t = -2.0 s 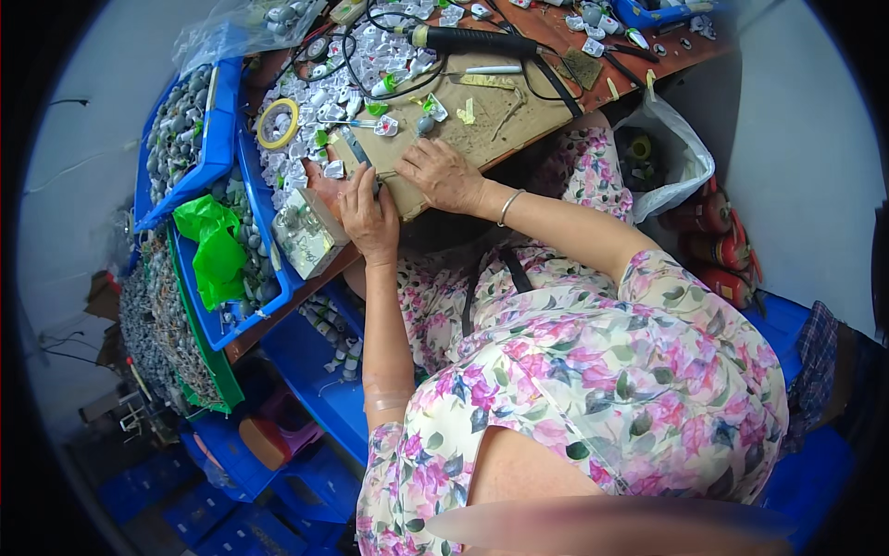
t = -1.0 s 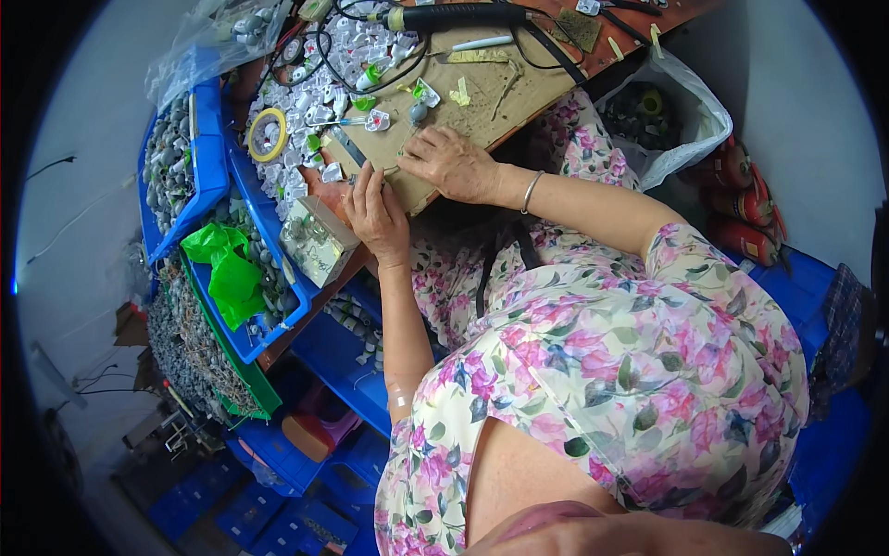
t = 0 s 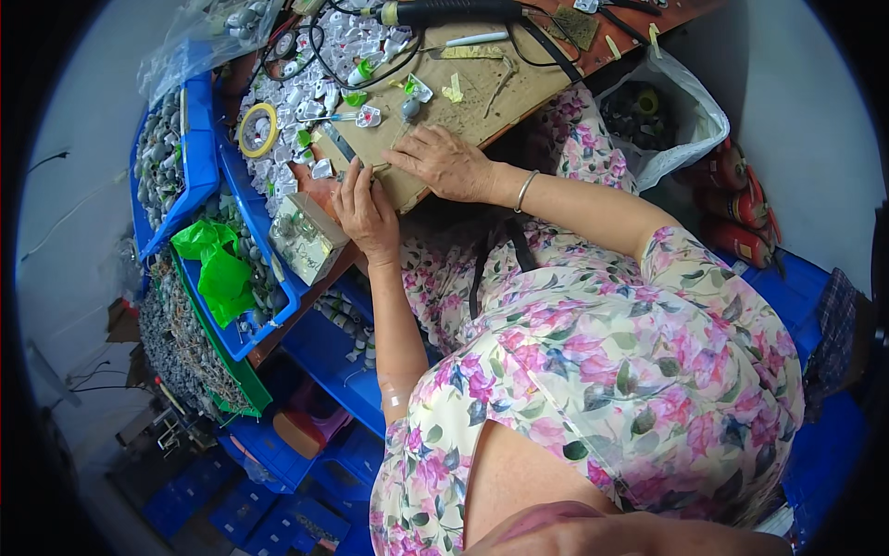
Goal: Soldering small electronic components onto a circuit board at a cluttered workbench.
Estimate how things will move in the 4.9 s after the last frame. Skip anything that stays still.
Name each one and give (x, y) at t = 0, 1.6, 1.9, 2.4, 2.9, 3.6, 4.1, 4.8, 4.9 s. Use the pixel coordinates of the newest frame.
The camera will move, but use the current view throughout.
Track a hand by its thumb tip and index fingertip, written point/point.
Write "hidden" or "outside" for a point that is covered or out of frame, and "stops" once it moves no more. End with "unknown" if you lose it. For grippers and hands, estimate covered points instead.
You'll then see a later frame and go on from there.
gray rounded plastic part with wire leads: (371, 185) hidden (384, 181) (418, 191) (415, 186) (410, 179) stops
small green circuit board: hidden hidden (404, 155) (431, 155) stops
left hand: (373, 183)/(368, 164) (376, 174)/(364, 163) (394, 172)/(381, 158) (427, 184)/(415, 169) (423, 171)/(418, 165) (426, 164)/(424, 164) stops
right hand: (417, 171)/(388, 153) (300, 203)/(307, 186) (413, 142)/(423, 146) (434, 159)/(438, 166) stops

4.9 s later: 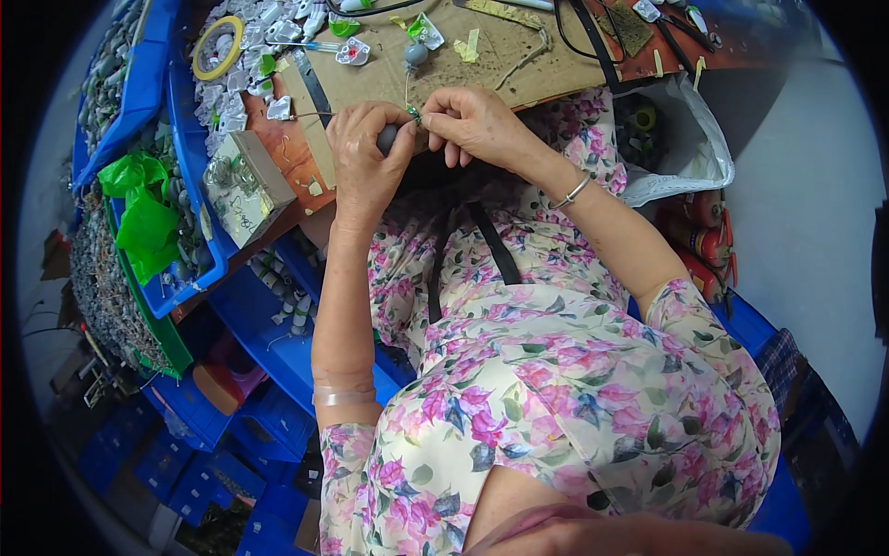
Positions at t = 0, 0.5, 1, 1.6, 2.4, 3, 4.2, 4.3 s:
gray rounded plastic part with wire leads: (388, 138) (391, 140) (393, 142) (377, 125) (358, 128) hidden (358, 137) (358, 137)
small green circuit board: (413, 113) (413, 115) (413, 115) (391, 105) (395, 110) hidden (386, 120) (386, 120)
left hand: (410, 126)/(403, 126) (410, 127)/(402, 127) (410, 127)/(403, 123) (387, 115)/(381, 113) (340, 122)/(335, 114) (410, 62)/(411, 45) outside outside
right hand: (420, 118)/(421, 129) (423, 120)/(424, 132) (423, 119)/(421, 129) (482, 50)/(475, 42) outside outside outside unknown

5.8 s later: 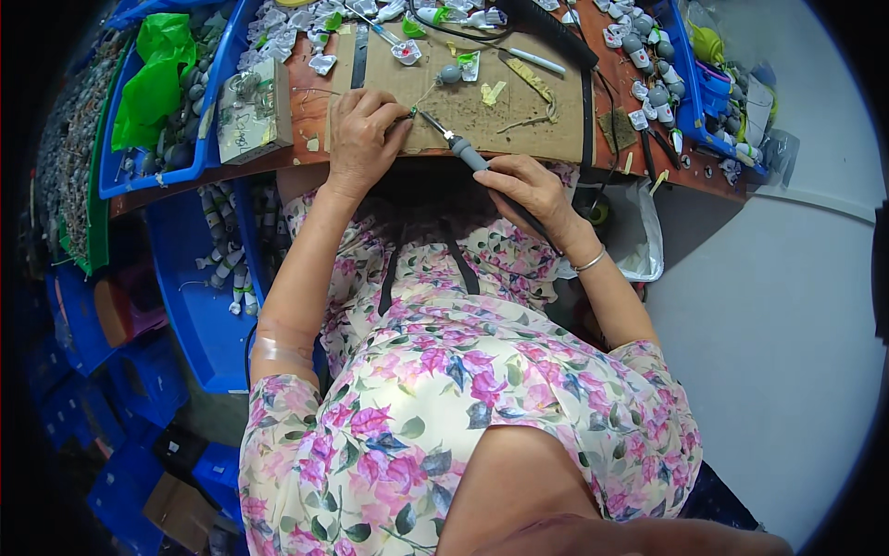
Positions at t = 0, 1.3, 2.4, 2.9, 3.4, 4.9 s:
soldering iron with gray and black handle: (472, 158) (469, 159) (494, 129) (495, 161) (480, 168) (462, 172)
right hand: (495, 192)/(479, 175) (496, 194)/(477, 179) (501, 175)/(495, 154) (502, 202)/(509, 173) (487, 224)/(490, 194) (488, 206)/(477, 187)

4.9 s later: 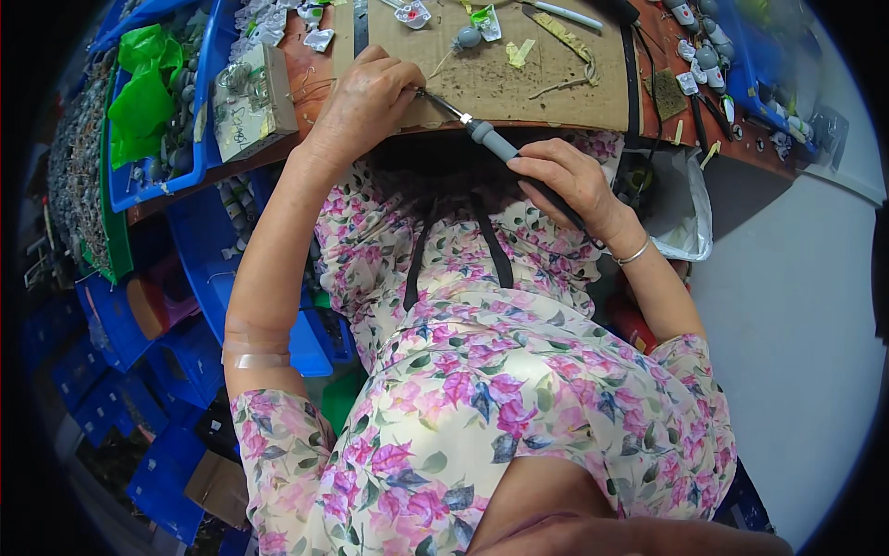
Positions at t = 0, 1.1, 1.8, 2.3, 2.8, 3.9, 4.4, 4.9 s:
gray rounded plastic part with wire leads: hidden hidden hidden hidden hidden (387, 99) (376, 95) (365, 91)
soldering iron with gray and black handle: (495, 143) (492, 142) (495, 143) (497, 144) (494, 144) (489, 147) (484, 151) (642, 20)
left hand: (408, 90)/(412, 81) (407, 88)/(413, 79) (408, 88)/(414, 77) (407, 90)/(415, 77) (406, 91)/(411, 81) (401, 94)/(407, 82) (395, 95)/(404, 84) (382, 82)/(388, 64)

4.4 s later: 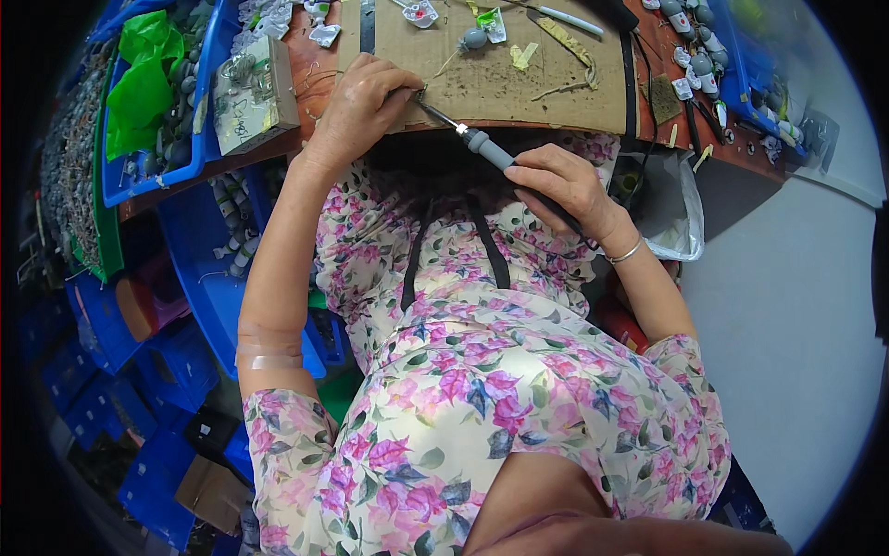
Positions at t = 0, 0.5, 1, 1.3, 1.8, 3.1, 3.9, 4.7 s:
gray rounded plastic part with wire leads: (382, 91) (371, 86) (367, 87) (375, 79) (365, 74) (352, 82) stops
soldering iron with gray and black handle: (490, 150) (652, 26) outside hidden hidden outside stops
left hand: (402, 91)/(410, 81) (389, 78)/(395, 60) (392, 89)/(378, 57) (391, 94)/(382, 50) (386, 75)/(364, 43) (370, 78)/(358, 56) (369, 86)/(356, 63) (364, 84)/(349, 62)
right hand: (523, 188)/(509, 171) (652, 73)/(656, 49) outside outside (449, 89)/(450, 74) (692, 30)/(683, 21) (689, 14)/(686, 7) outside

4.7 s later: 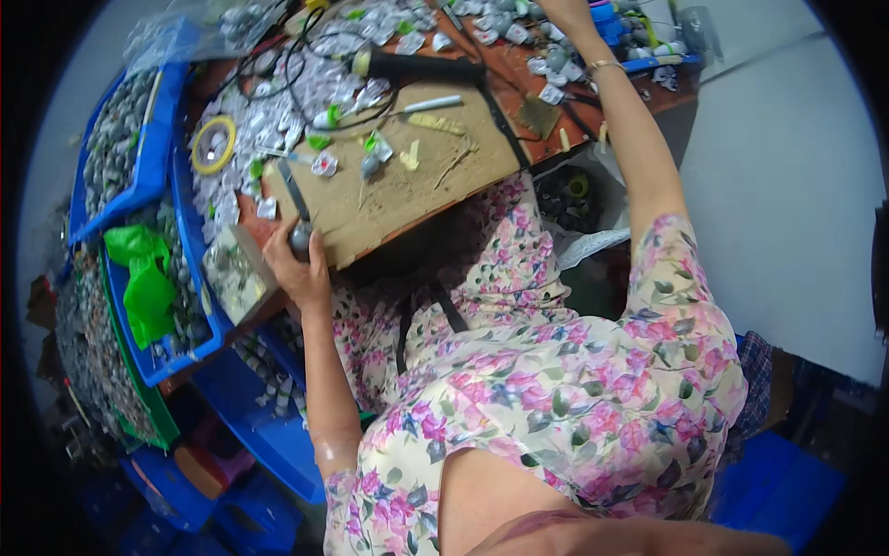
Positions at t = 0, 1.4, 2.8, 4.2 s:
gray rounded plastic part with wire leads: (300, 238) (323, 219) (320, 229) (318, 231)
small green circuit board: hidden (363, 211) (363, 211) (333, 214)
left hand: (312, 231)/(293, 220) (346, 216)/(344, 198) (337, 228)/(326, 206) (329, 215)/(322, 214)
right hand: outside (369, 178)/(368, 169) (388, 203)/(386, 196) (336, 207)/(343, 198)

